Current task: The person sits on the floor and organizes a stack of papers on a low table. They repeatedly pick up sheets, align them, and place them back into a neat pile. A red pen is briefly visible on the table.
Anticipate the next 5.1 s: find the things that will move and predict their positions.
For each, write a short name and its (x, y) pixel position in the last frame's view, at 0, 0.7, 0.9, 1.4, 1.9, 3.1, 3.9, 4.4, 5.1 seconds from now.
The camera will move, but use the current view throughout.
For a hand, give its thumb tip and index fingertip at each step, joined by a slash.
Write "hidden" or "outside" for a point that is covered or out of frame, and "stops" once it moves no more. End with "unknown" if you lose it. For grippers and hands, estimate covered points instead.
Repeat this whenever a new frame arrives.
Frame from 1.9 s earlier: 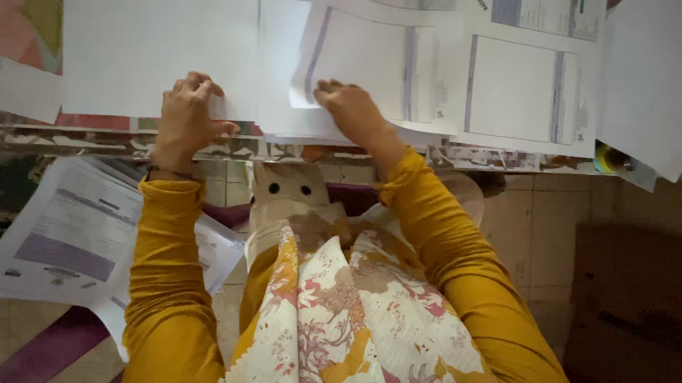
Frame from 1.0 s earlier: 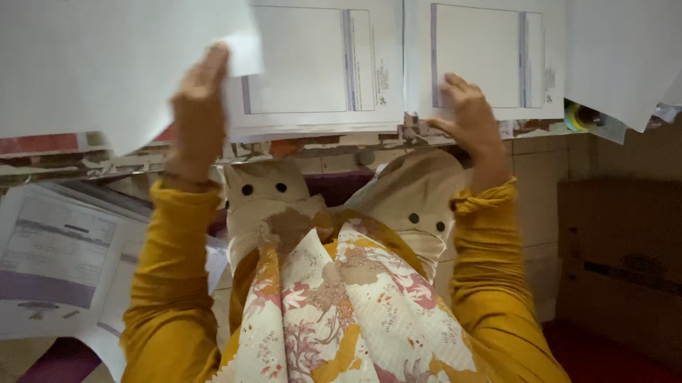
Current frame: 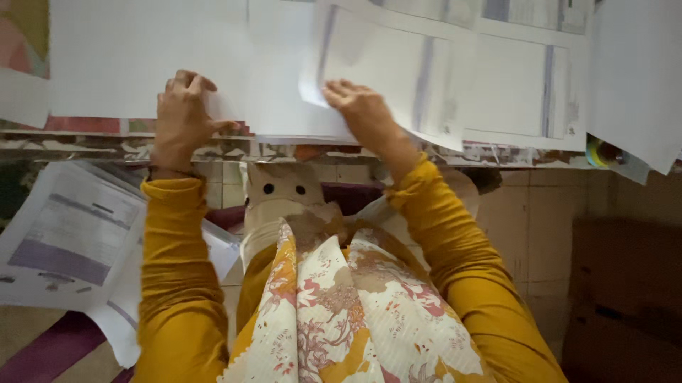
purple-bordered printed form: (392, 59) (345, 72) (345, 72) hidden hidden hidden hidden hidden hidden
purple-bordered printed form: (524, 69) (524, 69) (524, 69) (519, 81) (356, 65) hidden hidden hidden hidden
purple-bordered printed form: hidden hidden hidden hidden (513, 72) (515, 90) (350, 67) (341, 84) (341, 84)
blank white sheet: (147, 57) (182, 63) (287, 69) (332, 77) (261, 76) hidden hidden hidden hidden
blank white sheet: hidden (148, 63) (148, 63) (148, 63) (148, 63) (336, 73) (257, 75) hidden hidden
blank white sheet: hidden hidden hidden hidden hidden (153, 58) (153, 58) (147, 73) (165, 65)
left hand: (239, 132)/(214, 95) (224, 83)/(231, 63) (317, 108)/(347, 80) (373, 144)/(396, 117) (232, 136)/(211, 106) (372, 130)/(390, 102) (231, 133)/(216, 103) (218, 129)/(211, 119) (193, 104)/(205, 89)
right hand: (338, 108)/(321, 100) (410, 138)/(433, 100) (458, 157)/(470, 124) (473, 129)/(460, 111) (303, 116)/(288, 103) (464, 149)/(471, 120) (311, 118)/(287, 102) (340, 139)/(339, 118) (451, 146)/(472, 113)

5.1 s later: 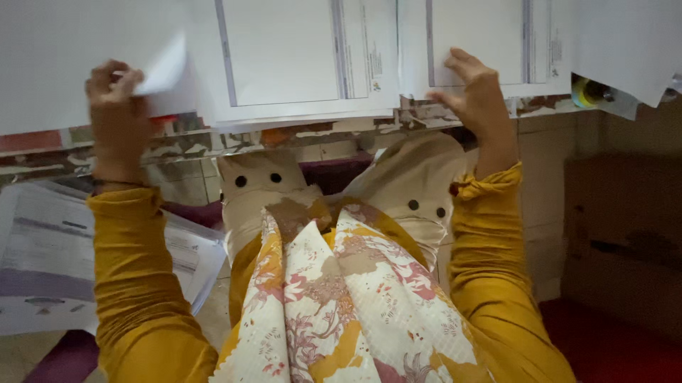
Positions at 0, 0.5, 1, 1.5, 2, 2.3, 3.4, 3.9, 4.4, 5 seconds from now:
purple-bordered printed form: (490, 45) (493, 40) (488, 31) (489, 28) (485, 20) (410, 15) (287, 31) (287, 31) (287, 31) hidden
purple-bordered printed form: hidden hidden hidden hidden hidden (476, 7) (476, 7) (476, 7) (496, 8) (388, 7)
blank white sheet: (91, 55) (249, 43) (291, 51) (291, 51) (291, 51) (291, 51) hidden hidden hidden hidden
blank white sheet: hidden (69, 72) (69, 72) (69, 72) (69, 72) (69, 72) (66, 60) (50, 27) (282, 23) (254, 37)
left hand: (134, 97)/(143, 78) (267, 68)/(292, 34) (326, 63)/(308, 47) (198, 17)/(195, 3) (226, 84)/(209, 56) (243, 83)/(205, 76) (165, 115)/(149, 107) (83, 68)/(89, 32) (311, 99)/(327, 62) (235, 95)/(218, 77)
right hand: (425, 105)/(444, 65) (441, 97)/(442, 73) (450, 87)/(454, 93) (452, 85)/(448, 73) (463, 77)/(441, 49) (380, 54)/(346, 39) (279, 126)/(272, 101) (431, 114)/(437, 77) (437, 94)/(438, 86) (340, 73)/(318, 67)

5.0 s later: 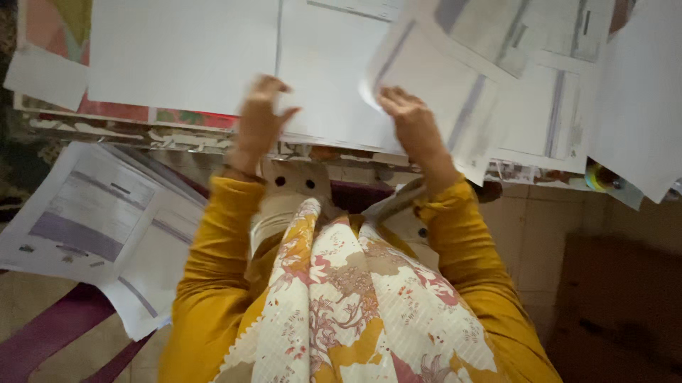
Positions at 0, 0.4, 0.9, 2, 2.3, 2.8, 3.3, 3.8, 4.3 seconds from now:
purple-bordered printed form: (453, 74) (371, 56) (363, 80) (363, 80) (363, 80) (363, 80) (363, 80) hidden hidden
purple-bordered printed form: (554, 96) (554, 96) (554, 96) (554, 96) (554, 96) (554, 96) (554, 96) (554, 96) (523, 102)
blank white sheet: (183, 53) (185, 49) (164, 35) (179, 73) (179, 73) (178, 64) (217, 60) (358, 80) (360, 87)
left hand: (303, 112)/(294, 95) (244, 121)/(234, 104) (195, 79)/(209, 58) (272, 127)/(236, 106) (274, 128)/(237, 104) (243, 117)/(240, 100) (233, 66)/(235, 52) (379, 126)/(403, 97) (401, 158)/(401, 112)
right hand: (394, 113)/(377, 105) (319, 113)/(306, 102) (387, 129)/(390, 104) (471, 148)/(490, 127) (470, 146)/(482, 138) (473, 150)/(480, 145) (463, 163)/(478, 140) (467, 161)/(479, 139) (484, 136)/(473, 117)

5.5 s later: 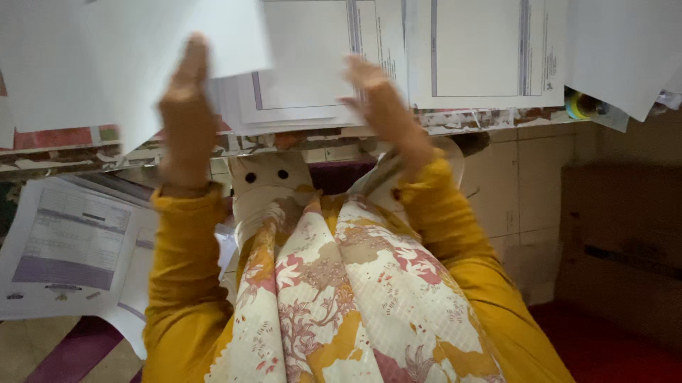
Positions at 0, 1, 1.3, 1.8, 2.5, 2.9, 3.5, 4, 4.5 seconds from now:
purple-bordered printed form: (488, 51) (430, 48) (326, 49) (312, 62) stops
blank white sheet: (176, 55) (290, 67) (290, 67) hidden hidden hidden hidden hidden hidden
blank white sheet: (51, 66) (51, 66) (51, 66) (88, 77) (103, 86) (112, 86) (112, 86) (109, 83) (113, 89)
left hand: (193, 78)/(197, 45) (245, 113)/(231, 90) (201, 121)/(181, 103) (171, 101)/(176, 91) (187, 123)/(184, 115) (204, 111)/(197, 110) (226, 115)/(196, 100) (200, 122)/(199, 114) (213, 137)/(198, 116)
right hand: (344, 107)/(341, 78) (382, 80)/(367, 71) (288, 95)/(266, 81) (323, 110)/(320, 81) (448, 100)/(451, 91) stops

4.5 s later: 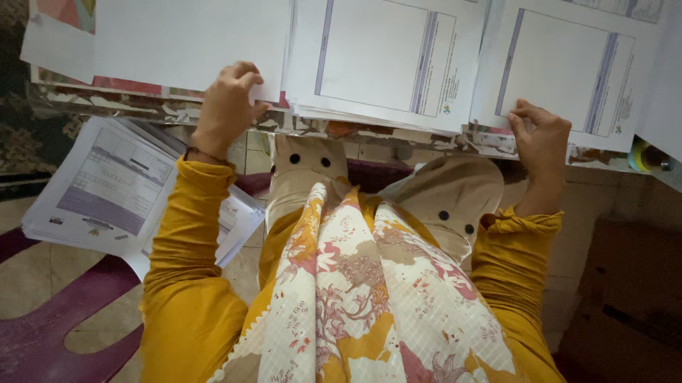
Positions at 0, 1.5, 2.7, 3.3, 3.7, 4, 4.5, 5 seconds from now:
purple-bordered printed form: (567, 68) (567, 68) (567, 68) (565, 81) (565, 82) (559, 73) (397, 52) (397, 61)
blank white sheet: (192, 47) (183, 26) (385, 59) (382, 64) (382, 64) (382, 64) (382, 64) hidden
blank white sheet: hidden hidden (199, 38) (199, 38) (199, 38) (199, 38) (192, 34) (268, 33)
left hand: (270, 112)/(261, 89) (197, 73)/(213, 38) (406, 120)/(410, 121) (405, 129)/(403, 124) (274, 90)/(261, 68) (261, 113)/(246, 80) (239, 94)/(241, 54) (294, 60)/(314, 22)
right hand: (511, 123)/(512, 114) (496, 139)/(513, 107) (525, 129)/(528, 129) (494, 135)/(514, 113) (501, 137)/(515, 112) (514, 106)/(504, 85) (355, 86)/(332, 62) (436, 110)/(452, 77)

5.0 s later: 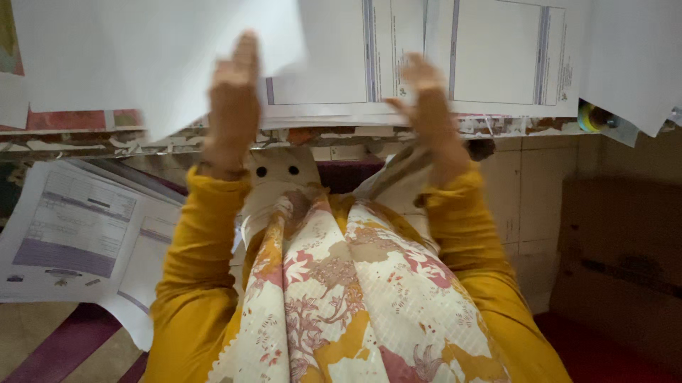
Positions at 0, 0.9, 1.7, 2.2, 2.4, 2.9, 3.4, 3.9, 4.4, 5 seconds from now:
purple-bordered printed form: (509, 53) (436, 58) (331, 60) (331, 60) hidden hidden hidden hidden hidden hidden
purple-bordered printed form: hidden (509, 57) (509, 57) (509, 57) (513, 60) (403, 61) (337, 61) (371, 73) hidden hidden
purple-bordered printed form: hidden hidden hidden hidden hidden (507, 56) (507, 56) (507, 56) (511, 58) (329, 57)
blank white sheet: (202, 53) (297, 64) hidden hidden hidden hidden hidden hidden hidden hidden
blank white sheet: (69, 59) (69, 59) (117, 60) (295, 53) (327, 62) (284, 72) hidden hidden hidden hidden
blank white sheet: hidden hidden hidden (129, 64) (129, 64) (129, 64) (127, 65) (258, 58) (329, 67) (245, 78)
left hand: (237, 76)/(248, 36) (252, 112)/(232, 77) (172, 96)/(182, 76) (317, 82)/(337, 52) (357, 111)/(376, 83) (267, 100)/(253, 77) (198, 100)/(194, 82) (283, 78)/(297, 46) (380, 133)/(381, 94) (211, 117)/(193, 92)
right hand: (388, 104)/(397, 70) (383, 90)/(371, 83) (343, 107)/(347, 79) (452, 124)/(459, 88) (459, 113)/(459, 93) (356, 91)/(334, 83) (269, 129)/(268, 93) (447, 125)/(459, 95) (465, 100)/(453, 81) (295, 107)/(273, 89)

